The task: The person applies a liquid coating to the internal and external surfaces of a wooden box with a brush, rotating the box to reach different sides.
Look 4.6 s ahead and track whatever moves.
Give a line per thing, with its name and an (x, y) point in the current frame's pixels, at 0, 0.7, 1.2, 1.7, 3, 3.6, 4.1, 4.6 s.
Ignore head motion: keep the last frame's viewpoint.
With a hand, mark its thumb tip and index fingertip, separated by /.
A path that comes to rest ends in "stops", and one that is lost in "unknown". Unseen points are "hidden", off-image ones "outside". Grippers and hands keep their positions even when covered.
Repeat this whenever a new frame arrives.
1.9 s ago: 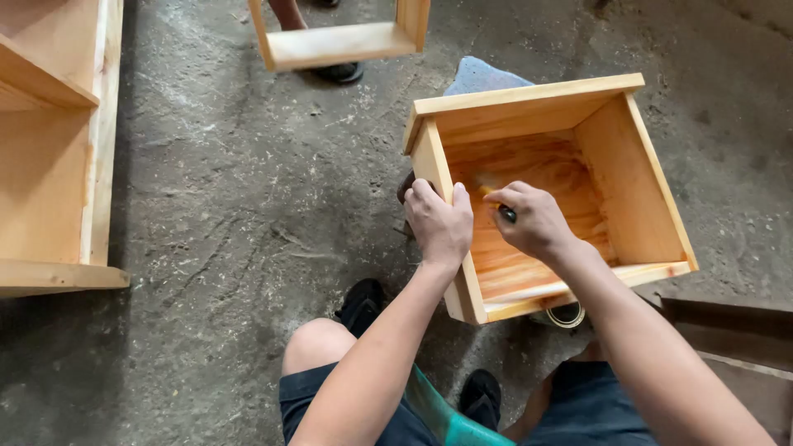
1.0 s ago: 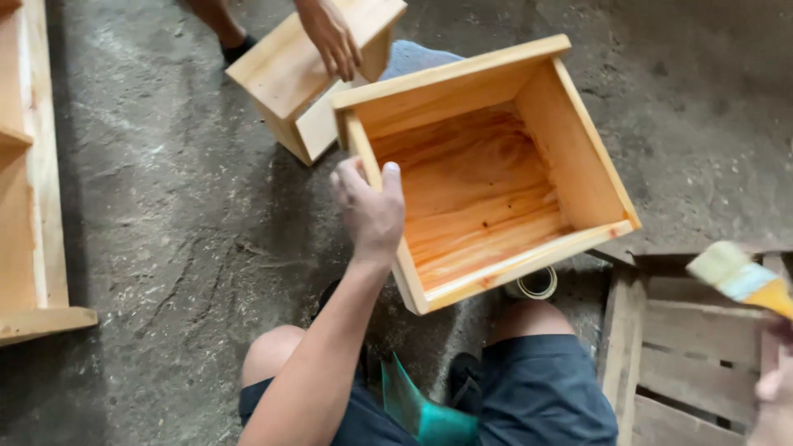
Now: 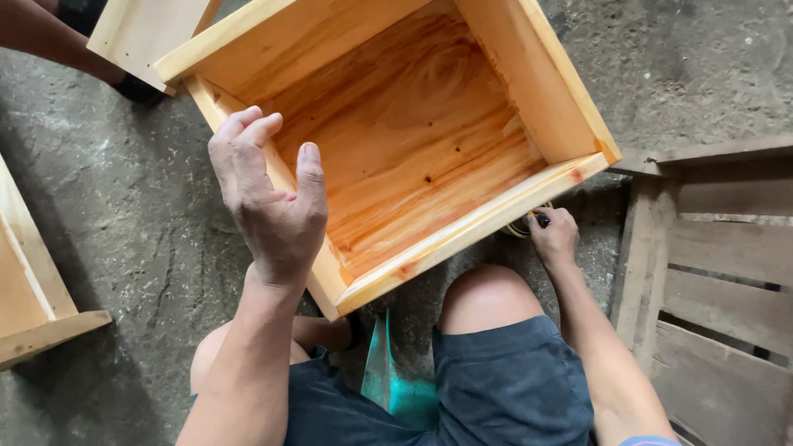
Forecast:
wooden drawer box: (396, 130) (367, 142) (360, 156) (360, 149) (351, 148) (378, 138) (278, 72) outside
paintbrush with yellow and black handle: (538, 219) (644, 242) (493, 33) outside (499, 104) (491, 89) (581, 182) (410, 143)
left hand: (306, 153)/(278, 131) (249, 160)/(207, 137) (262, 161)/(188, 142) (269, 159)/(173, 139) (260, 167)/(173, 138) (298, 174)/(241, 161) (98, 100)/(97, 95) outside
right hand: (534, 215)/(540, 211) (686, 262)/(663, 255) (512, 27)/(514, 5) (387, 18)/(388, 11) (491, 112)/(500, 106) (483, 109)/(496, 95) (586, 183)/(591, 160) (409, 141)/(412, 139)

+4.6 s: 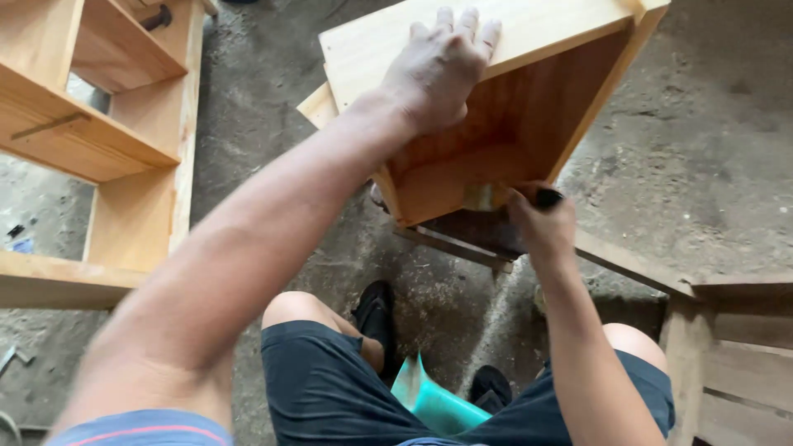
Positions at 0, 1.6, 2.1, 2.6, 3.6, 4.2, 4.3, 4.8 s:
paintbrush with yellow and black handle: (511, 196) (558, 200) (591, 311) (592, 312) (533, 179) (476, 179) (489, 169) (466, 189)
left hand: (450, 90)/(484, 24) (504, 108)/(504, 43) (474, 245)/(475, 218) (489, 243)/(489, 218) (446, 294)/(450, 276) (446, 285)/(448, 270) (444, 287)/(449, 271) (447, 286)/(450, 277)
right hand: (511, 193)/(512, 195) (550, 199)/(562, 194) (593, 311)/(598, 306) (592, 310)/(598, 307) (524, 181)/(527, 172) (482, 167)/(487, 154) (480, 164)/(485, 151) (453, 182)/(460, 174)

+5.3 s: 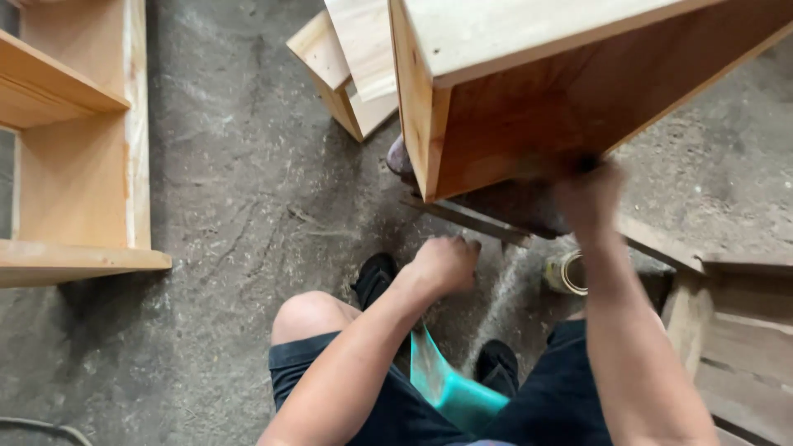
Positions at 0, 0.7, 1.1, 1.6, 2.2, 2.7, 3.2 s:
paintbrush with yellow and black handle: (564, 166) (557, 171) (540, 172) (569, 126) (481, 163) (579, 137) (590, 204)
left hand: (465, 274)/(467, 257) (475, 250)/(473, 234) (471, 257)/(468, 240) (474, 258)/(473, 249) (482, 251)/(478, 233) (483, 251)/(481, 238) (440, 219)/(425, 220)
right hand: (550, 155)/(561, 145) (557, 161)/(570, 153) (541, 152)/(549, 142) (566, 127)/(576, 106) (520, 150)/(528, 128) (577, 130)/(579, 117) (592, 185)/(590, 179)

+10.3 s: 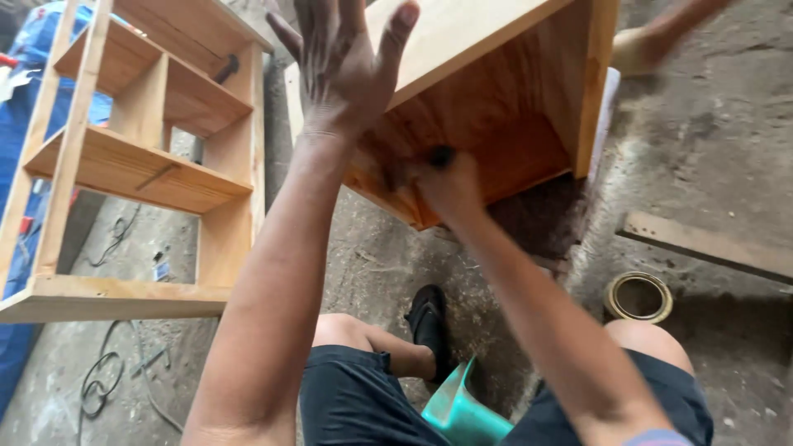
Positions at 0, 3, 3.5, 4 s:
wooden drawer box: (465, 93) hidden hidden (386, 115)
paintbrush with yellow and black handle: (419, 166) (434, 175) (448, 169) (453, 236)
right hand: (412, 160)/(420, 154) (435, 189)/(438, 177) (440, 169)/(444, 160) (420, 197)/(434, 193)

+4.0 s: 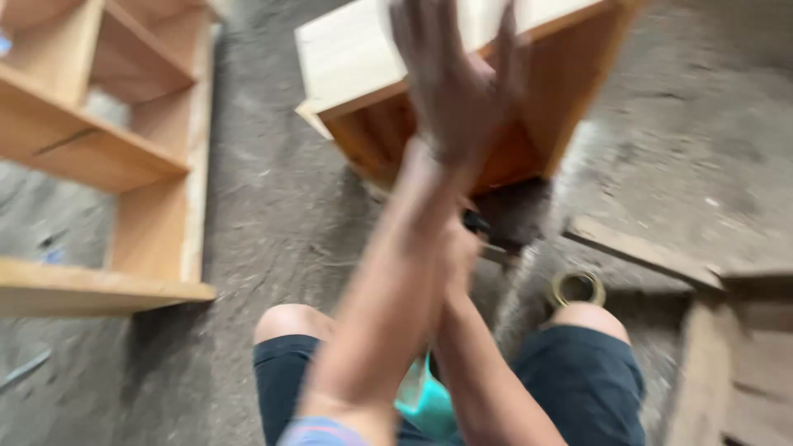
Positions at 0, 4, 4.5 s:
wooden drawer box: (465, 81) (459, 96) (492, 80)
left hand: (537, 34)/outside (585, 17)/(586, 9) (590, 11)/(588, 3)
right hand: (445, 178)/(457, 176) (518, 181)/(520, 160) (600, 98)/(599, 82)

